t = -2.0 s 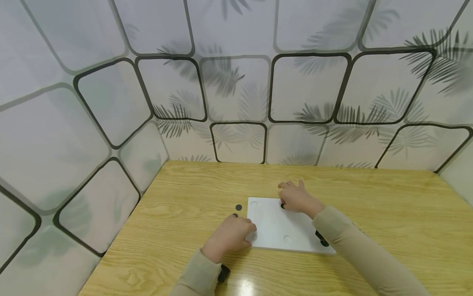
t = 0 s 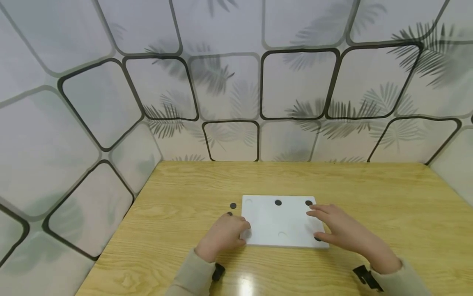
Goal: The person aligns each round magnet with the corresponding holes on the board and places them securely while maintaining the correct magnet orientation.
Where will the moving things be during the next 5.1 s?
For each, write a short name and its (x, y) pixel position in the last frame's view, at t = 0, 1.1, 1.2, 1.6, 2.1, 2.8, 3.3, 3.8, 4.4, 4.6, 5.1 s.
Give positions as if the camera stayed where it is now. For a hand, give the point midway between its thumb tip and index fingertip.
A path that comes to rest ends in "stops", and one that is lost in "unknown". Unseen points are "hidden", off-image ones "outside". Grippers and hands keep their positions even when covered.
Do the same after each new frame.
left hand: (246, 238) (246, 238) (246, 238) (246, 239) (246, 237) (241, 231) (239, 229) (237, 230) (233, 230) stops
right hand: (310, 225) (316, 242) (316, 242) (317, 240) (316, 238) stops

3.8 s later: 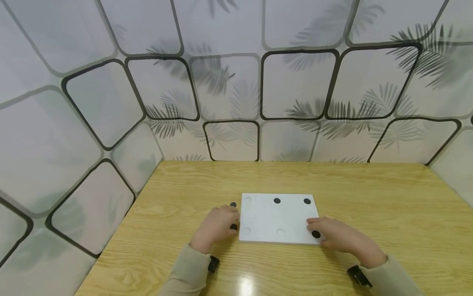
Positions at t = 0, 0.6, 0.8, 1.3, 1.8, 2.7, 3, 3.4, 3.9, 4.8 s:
round black magnet: (234, 227) (233, 227) (234, 227) (233, 227) (234, 229) (234, 228) (239, 228) (252, 227) (264, 228) (281, 231)
left hand: (237, 229) (233, 229) (234, 229) (233, 230) (233, 232) (230, 233) (237, 232) (247, 229) (260, 229) (276, 234)

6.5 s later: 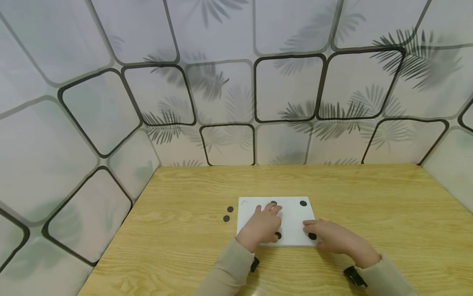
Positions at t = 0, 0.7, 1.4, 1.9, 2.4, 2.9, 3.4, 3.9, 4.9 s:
round black magnet: (226, 219) (226, 219) (226, 219) (228, 217) (228, 216) (230, 217) (231, 217) (239, 222) (246, 232)
left hand: (274, 236) (246, 222) (227, 218) (228, 219) (229, 217) (230, 217) (231, 218) (236, 225) (243, 234)

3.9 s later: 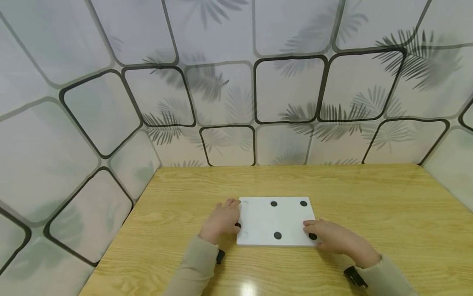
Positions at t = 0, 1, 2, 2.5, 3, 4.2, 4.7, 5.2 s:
round black magnet: (238, 224) (245, 234) stops
round black magnet: (231, 210) (231, 210) (231, 210) (231, 210) (230, 209) (234, 206) (245, 202) (246, 203)
left hand: (235, 228) (241, 237) (239, 231) (231, 217) (229, 213) (232, 210) (242, 206) (244, 202)

